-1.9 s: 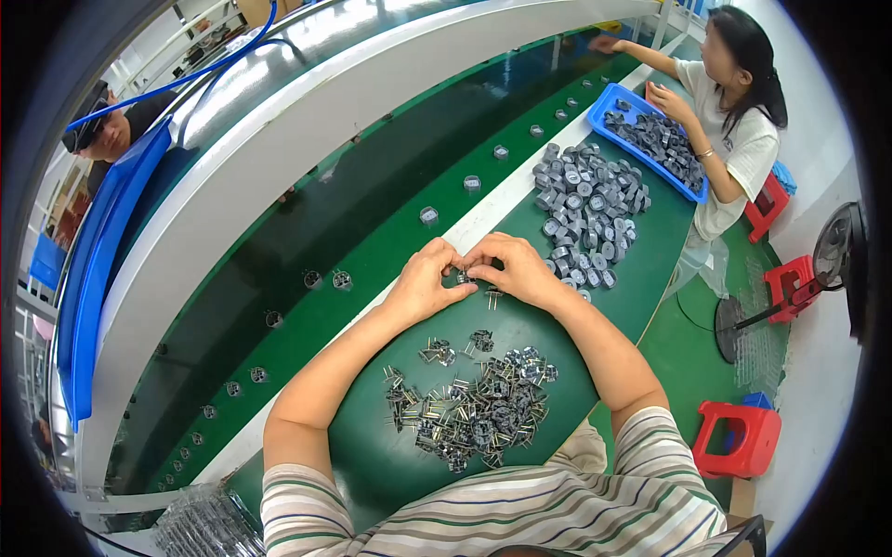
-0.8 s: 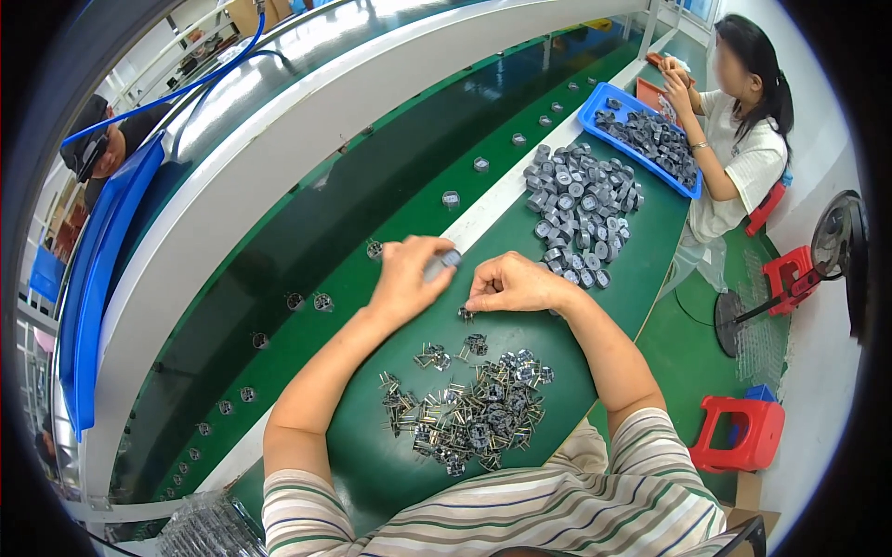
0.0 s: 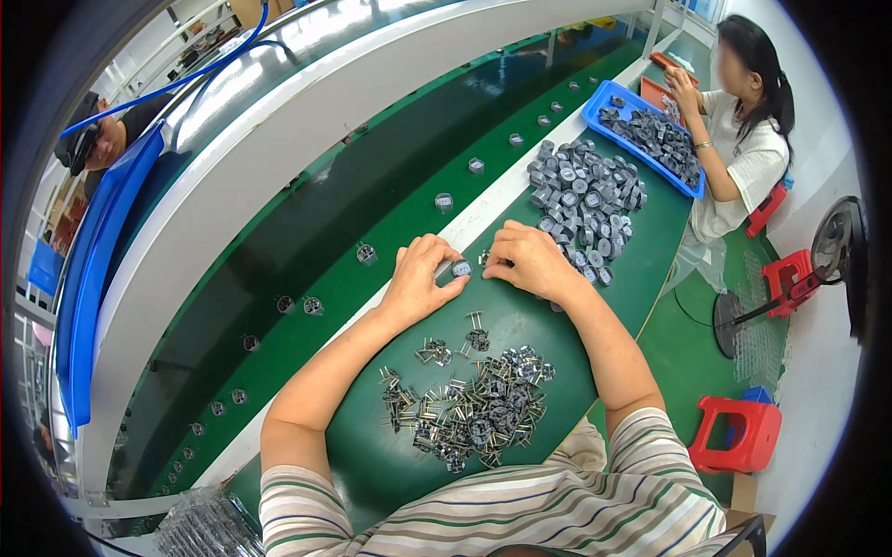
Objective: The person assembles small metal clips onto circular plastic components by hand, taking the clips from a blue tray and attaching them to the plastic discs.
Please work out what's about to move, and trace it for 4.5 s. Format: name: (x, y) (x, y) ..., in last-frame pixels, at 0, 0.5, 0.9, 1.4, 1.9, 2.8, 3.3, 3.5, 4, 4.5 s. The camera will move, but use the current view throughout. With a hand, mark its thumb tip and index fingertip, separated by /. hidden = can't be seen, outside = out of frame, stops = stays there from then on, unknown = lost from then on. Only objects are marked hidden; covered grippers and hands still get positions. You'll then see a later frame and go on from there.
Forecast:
grey plastic disc: (460, 269) (465, 277) (467, 279) (469, 277) (465, 280) (475, 282) (363, 236) (357, 241) (339, 260) (313, 286)
grey plastic disc: (443, 203) (443, 203) (443, 203) (443, 203) (443, 203) (443, 203) (443, 203) (443, 203) (399, 248) (470, 284)
pronged metal clip: (485, 259) (471, 274) (468, 277) (467, 277) (466, 279) (471, 283) (362, 234) (356, 240) (339, 258) (313, 284)
pronged metal clip: (475, 320) (475, 320) (475, 320) (475, 320) (475, 320) (475, 320) (470, 316) (476, 277) (488, 277) (477, 274)
left hand: (463, 280)/(456, 262) (469, 289)/(463, 267) (471, 292)/(465, 270) (461, 293)/(458, 270) (469, 296)/(464, 272) (462, 298)/(456, 277) (367, 243)/(355, 230) (385, 240)/(379, 213) (397, 259)/(395, 241) (472, 299)/(463, 274)
right hand: (490, 268)/(497, 260) (473, 269)/(477, 264) (474, 271)/(481, 266) (467, 272)/(471, 267) (474, 276)/(479, 270) (467, 280)/(468, 268) (469, 327)/(462, 315) (475, 276)/(471, 270) (487, 272)/(481, 266) (483, 267)/(488, 262)

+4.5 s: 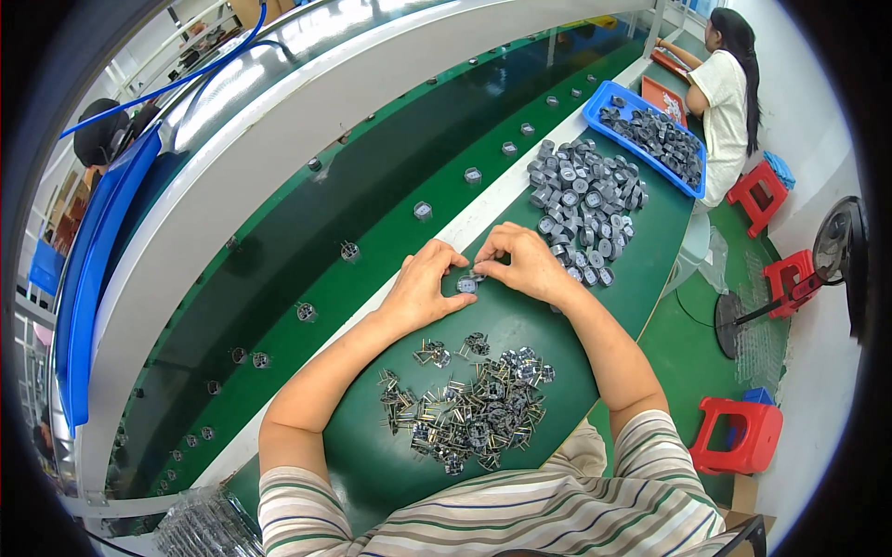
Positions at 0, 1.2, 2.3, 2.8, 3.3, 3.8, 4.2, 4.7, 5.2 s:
grey plastic disc: (467, 285) (378, 237) (284, 323) stops
grey plastic disc: (422, 212) (422, 212) (450, 268) (452, 272) (461, 284) (460, 289) (459, 288) (452, 292) (368, 242)
pronged metal clip: (477, 274) (374, 237) (284, 321) stops
pronged metal clip: (477, 343) (470, 337) (477, 284) (485, 271) (489, 275) (467, 285) (464, 285) (458, 289) (370, 240)
left hand: (472, 300)/(464, 274) (382, 247)/(372, 227) (461, 279)/(455, 256) (465, 283)/(457, 264) (471, 296)/(462, 274) unknown
right hand: (484, 267)/(489, 261) (479, 352)/(462, 338) (484, 280)/(478, 274) (496, 264)/(492, 257) (491, 273)/(493, 267) (478, 278)/(482, 271) (476, 277)/(486, 272) (475, 282)/(483, 275) (481, 299)/(481, 293)

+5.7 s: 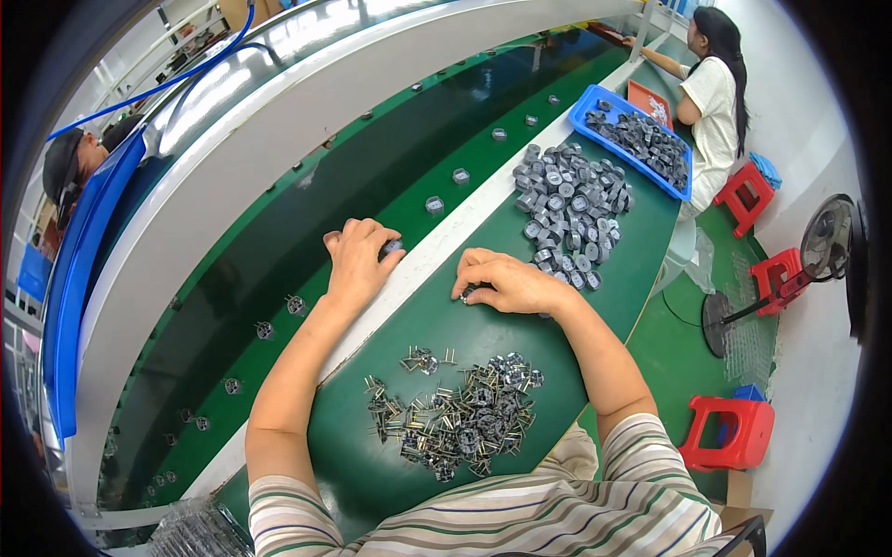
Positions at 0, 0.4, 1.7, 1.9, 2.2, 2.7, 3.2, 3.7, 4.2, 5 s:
grey plastic disc: (309, 294) (252, 359) stops
grey plastic disc: (393, 246) (445, 283) hidden hidden hidden (283, 328) stops
grey plastic disc: (433, 205) (433, 205) (433, 205) (433, 205) (408, 246) (437, 281) (442, 290) (439, 291) (392, 292) (312, 293)
grey plastic disc: (460, 177) (460, 177) (460, 177) (460, 177) (460, 177) (460, 177) (460, 177) (460, 177) (460, 177) (442, 278)
pronged metal clip: (307, 294) (252, 358) stops
pronged metal clip: (467, 294) (463, 277) hidden hidden hidden (283, 327) stops
pronged metal clip: (449, 356) (449, 356) (449, 344) (445, 279) (451, 287) (454, 279) (447, 288) (444, 289) (402, 291) (312, 294)
pronged metal clip: hidden hidden hidden hidden hidden hidden hidden (426, 361) (426, 364) (453, 311)
left hand: (400, 255)/(396, 239) (451, 294)/(446, 264) (387, 247)/(386, 215) (399, 250)/(406, 229) (417, 254)/(410, 245) (453, 298)/(442, 269) (459, 310)/(447, 281) (459, 307)/(446, 283) (377, 245)/(377, 209) (449, 291)/(449, 266)
right hand: (472, 299)/(463, 294) (469, 269)/(473, 264) (458, 347)/(463, 341) (461, 292)/(465, 287) (465, 294)/(473, 290) (459, 276)/(465, 271) (460, 281)/(466, 277) (460, 284)/(468, 275) (435, 367)/(421, 354) (464, 313)/(464, 308)

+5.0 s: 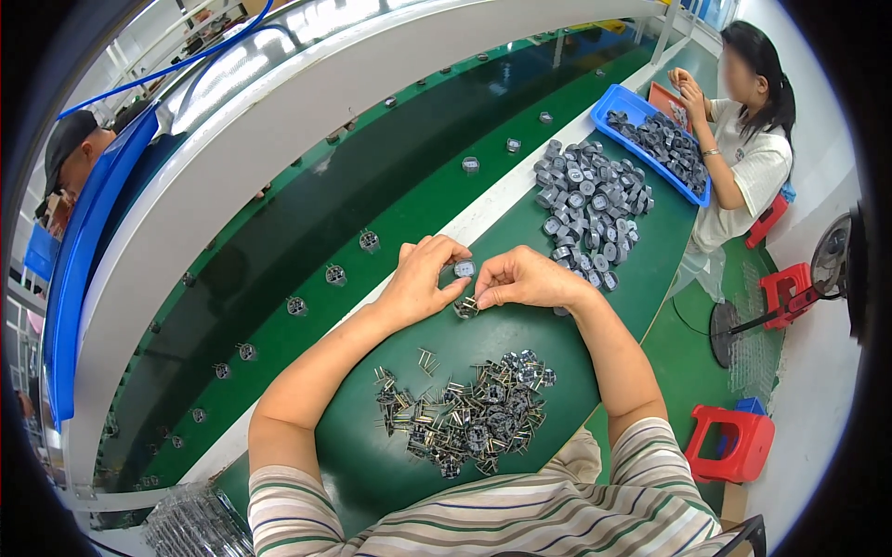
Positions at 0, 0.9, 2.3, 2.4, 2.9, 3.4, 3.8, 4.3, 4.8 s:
grey plastic disc: (464, 269) (466, 276) (426, 239) (397, 225) (370, 251) (332, 289) stops
grey plastic disc: (470, 164) (470, 164) (470, 164) (470, 164) (439, 192) (455, 273) (461, 285) (457, 287) (404, 250)
pronged metal clip: (467, 305) (481, 264) (427, 238) (398, 224) (372, 248) (332, 288) stops
pronged metal clip: hidden (472, 305) (472, 305) (472, 303) (465, 314) (461, 314) (457, 282) (457, 283) (403, 245)
left hand: (463, 284)/(465, 258) (468, 288)/(459, 267) (435, 256)/(422, 241) (404, 237)/(391, 226) (439, 204)/(433, 191) (451, 286)/(445, 263) (467, 301)/(454, 277) (468, 301)/(454, 279) (415, 255)/(403, 240)
right hand: (479, 307)/(478, 302) (487, 266)/(486, 257) (470, 290)/(482, 278) (465, 313)/(480, 301) (463, 319)/(472, 307) (464, 312)/(466, 303) (465, 280)/(472, 275) (467, 279)/(475, 276) (528, 284)/(530, 238)

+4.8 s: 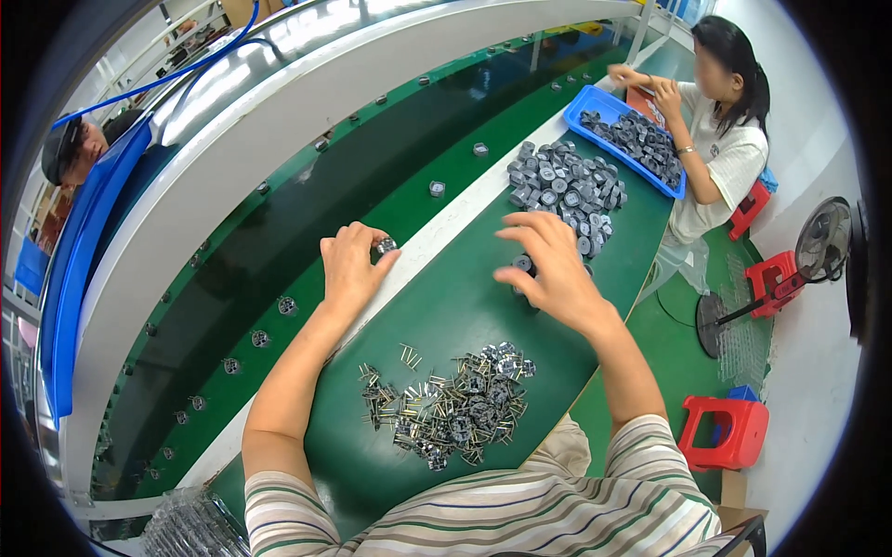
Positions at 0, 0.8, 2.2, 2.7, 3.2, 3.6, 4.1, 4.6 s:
grey plastic disc: (385, 246) hidden (342, 274) stops
grey plastic disc: hidden hidden (443, 275) (441, 282) (440, 289) (433, 290) stops
pronged metal clip: (385, 245) hidden (342, 273) stops
pronged metal clip: hidden hidden hidden (479, 280) (462, 269) (460, 272) (432, 288) (428, 290)
left hand: (398, 256)/(386, 242) (408, 258)/(410, 228) (436, 294)/(433, 270) (438, 289)/(441, 278) (446, 308)/(447, 279) (449, 318)/(445, 282) (452, 312)/(435, 285) (450, 309)/(433, 286)
right hand: (506, 279)/(506, 235) (463, 310)/(462, 264) (458, 288)/(452, 266) (491, 266)/(491, 255) (470, 273)/(469, 269) (471, 269)/(476, 265) (448, 287)/(455, 281) (445, 287)/(451, 282)

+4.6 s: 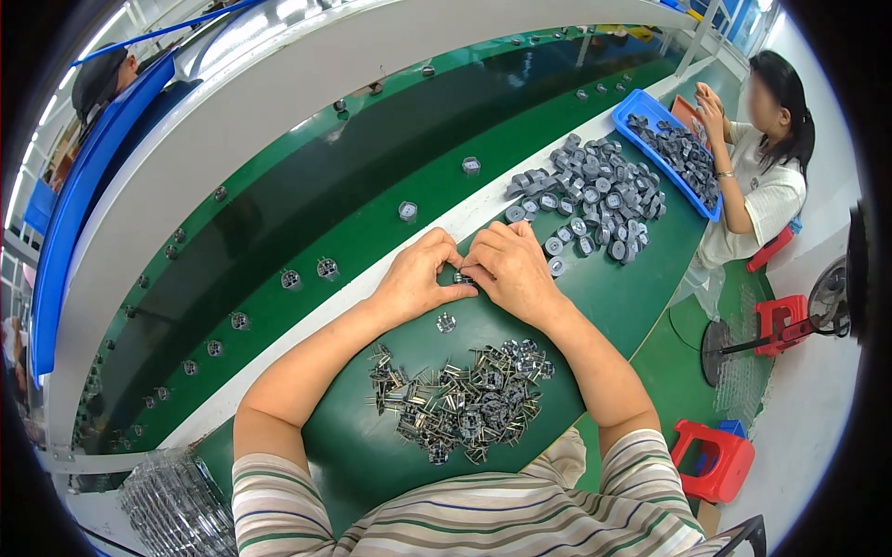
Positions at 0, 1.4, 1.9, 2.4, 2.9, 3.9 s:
grey plastic disc: (463, 277) (341, 244) stops
grey plastic disc: (407, 212) (462, 272) (464, 273) (463, 276) (427, 235) (333, 239)
grey plastic disc: (471, 166) (471, 166) (471, 166) (471, 166) (471, 166) (455, 257)
pronged metal clip: (463, 276) (341, 243) stops
pronged metal clip: (446, 322) (480, 268) (492, 268) (465, 274) (427, 234) (333, 238)
left hand: (471, 295)/(456, 268) (461, 287)/(456, 263) (463, 286)/(455, 266) (465, 292)/(455, 268) (432, 250)/(422, 234) (457, 270)/(453, 247)
right hand: (469, 271)/(477, 267) (485, 275)/(480, 268) (493, 276)/(490, 266) (471, 269)/(477, 266) (501, 316)/(485, 282) (479, 287)/(476, 270)

